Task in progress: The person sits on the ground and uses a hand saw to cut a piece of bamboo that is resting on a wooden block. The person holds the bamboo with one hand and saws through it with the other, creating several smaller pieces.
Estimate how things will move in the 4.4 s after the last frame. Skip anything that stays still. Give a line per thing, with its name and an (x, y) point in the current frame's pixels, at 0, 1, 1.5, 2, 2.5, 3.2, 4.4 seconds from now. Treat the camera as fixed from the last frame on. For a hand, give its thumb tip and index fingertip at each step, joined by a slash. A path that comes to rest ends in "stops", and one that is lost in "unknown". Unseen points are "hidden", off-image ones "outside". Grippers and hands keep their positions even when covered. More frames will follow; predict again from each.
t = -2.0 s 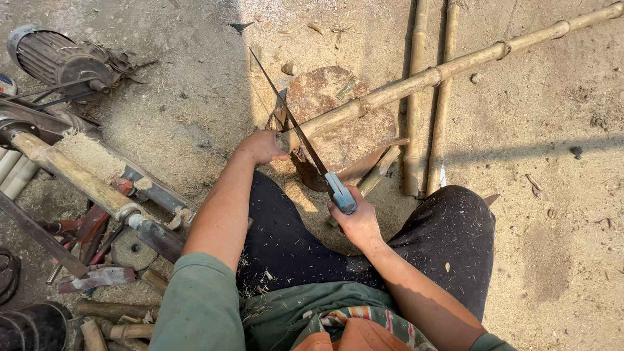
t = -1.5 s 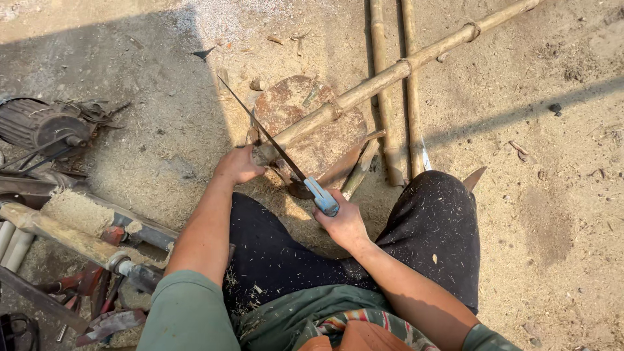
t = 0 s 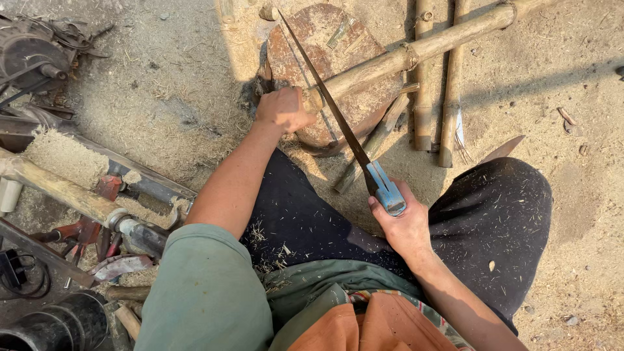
hand saw with blue handle: (351, 141) (349, 133) (345, 127) (367, 171) (335, 115) (326, 134) (348, 164)
long bamboo pole: (444, 41) (455, 33) (453, 35) (454, 30) (450, 35) (420, 43) (423, 24)
left hand: (315, 122)/(293, 105) (319, 119)/(297, 119) (319, 119)/(299, 108) (317, 120)/(297, 110) (317, 117)/(297, 118) (305, 127)/(284, 130) (300, 121)/(281, 122)
right hand: (370, 201)/(383, 180) (368, 192)/(380, 179) (365, 189)/(376, 179) (382, 223)/(392, 211) (348, 163)/(361, 156) (343, 187)/(357, 188) (368, 224)/(379, 212)

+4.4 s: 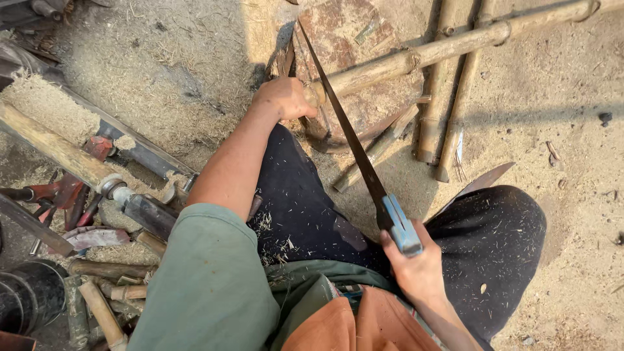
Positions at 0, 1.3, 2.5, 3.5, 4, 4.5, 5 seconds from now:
hand saw with blue handle: (367, 170) (344, 108) (379, 193) (379, 203) (379, 204) (383, 216) (384, 215)
left hand: (316, 117)/(294, 114) (313, 111)/(289, 115) (313, 115)/(289, 113) (306, 124)/(288, 122) stops
right hand: (381, 232)/(391, 221) (362, 169)/(372, 169) (399, 259)/(406, 245) (398, 263)/(406, 254) (397, 266)/(404, 254) (402, 278)/(409, 267) (406, 282)/(414, 272)

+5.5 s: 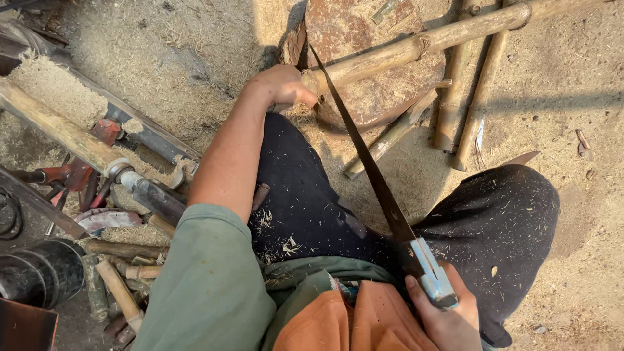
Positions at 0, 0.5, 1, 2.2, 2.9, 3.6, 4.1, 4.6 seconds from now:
hand saw with blue handle: (386, 200) (383, 198) (373, 191) (384, 189) (346, 108) (370, 174) (360, 147) (349, 125)
long bamboo pole: (468, 29) (466, 34) (466, 37) (460, 29) (471, 24) (479, 29) (479, 25) (478, 22)
right hand: (407, 276)/(414, 263) (399, 267)/(409, 254) (387, 257)/(399, 245) (404, 261)/(415, 248) (367, 172)/(380, 173) (390, 244)/(399, 228) (378, 215)/(389, 216) (368, 190)/(380, 186)

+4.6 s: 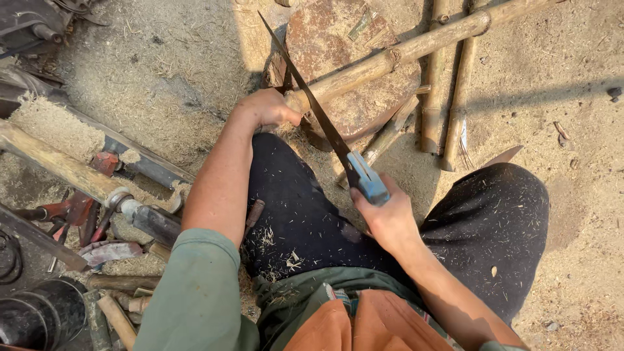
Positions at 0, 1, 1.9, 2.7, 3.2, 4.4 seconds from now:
hand saw with blue handle: (333, 137) (323, 111) (373, 191) (327, 121) (324, 110) (354, 169)
left hand: (294, 124)/(282, 124) (294, 123)/(278, 123) (307, 123)/(292, 118) (302, 129)/(285, 123) stops
right hand: (356, 197)/(367, 192) (347, 173)/(361, 172) (397, 253)/(404, 241) (351, 178)/(361, 178) (347, 167)/(361, 169) (378, 230)/(388, 222)

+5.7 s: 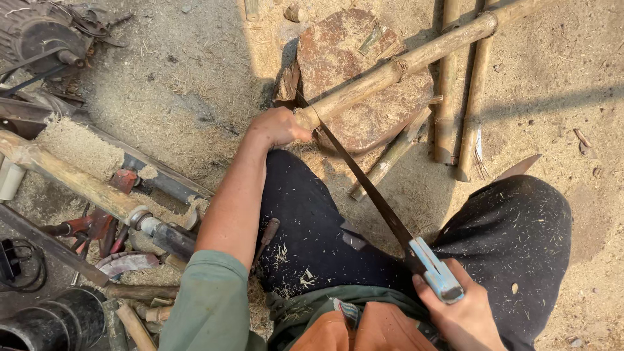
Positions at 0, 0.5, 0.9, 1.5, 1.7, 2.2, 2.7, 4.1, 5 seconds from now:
hand saw with blue handle: (388, 214) (394, 237) (357, 185) (383, 219) (374, 197) (393, 225) (398, 242) (328, 131) (383, 211)
left hand: (306, 140)/(288, 136) (304, 143)/(291, 141) (310, 142)/(294, 131) (304, 139)/(291, 135) (305, 141)/(291, 135) (302, 140)/(287, 132) (302, 142)/(288, 134) (303, 133)/(286, 123) (300, 133)/(286, 126)
right hand: (414, 278)/(425, 271) (415, 301)/(426, 290) (384, 247)/(395, 233) (404, 275)/(415, 268) (396, 252)/(407, 242) (413, 281)/(421, 270) (421, 306)/(432, 293) (357, 191)/(362, 182) (403, 267)/(417, 255)

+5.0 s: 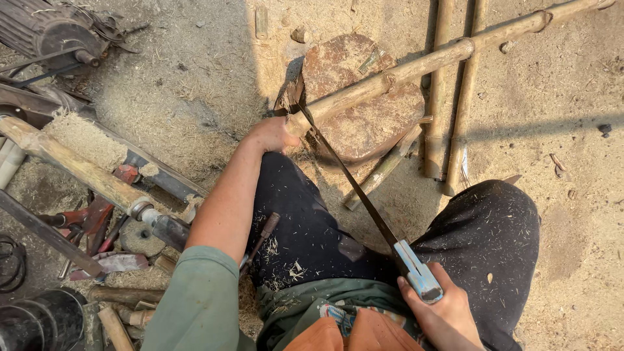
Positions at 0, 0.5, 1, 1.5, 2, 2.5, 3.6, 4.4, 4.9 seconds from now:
hand saw with blue handle: (376, 216) (377, 201) (397, 133) (391, 126) (426, 145) (467, 115) (513, 107) (502, 105) (442, 104)
long bamboo pole: (444, 58) (452, 51) (452, 51) (452, 51) (452, 51) (452, 51) (452, 51) (431, 68) (393, 79)
short thick bamboo piece with tapered end: (294, 126) (290, 113) (297, 115) (338, 127) (455, 115) (338, 71) hidden hidden hidden
short greenish split bamboo stick: (385, 169) (385, 169) (385, 169) (385, 169) (385, 169) (385, 169) (401, 144) (330, 66) (315, 72)
left hand: (301, 143)/(288, 137) (298, 133)/(282, 110) (312, 110)/(305, 116) (350, 105)/(348, 127) (440, 111)/(431, 136) (343, 85)/(325, 73) (376, 169)/(373, 146) (308, 112)/(307, 56) (317, 108)/(321, 55)
right hand: (394, 270)/(408, 260) (403, 253)/(418, 248) (411, 187)/(425, 184) (418, 174)/(418, 173) (423, 165)/(424, 160) (471, 150)/(461, 158) (511, 150)/(500, 157) (497, 159)/(492, 168) (451, 157)/(452, 157)

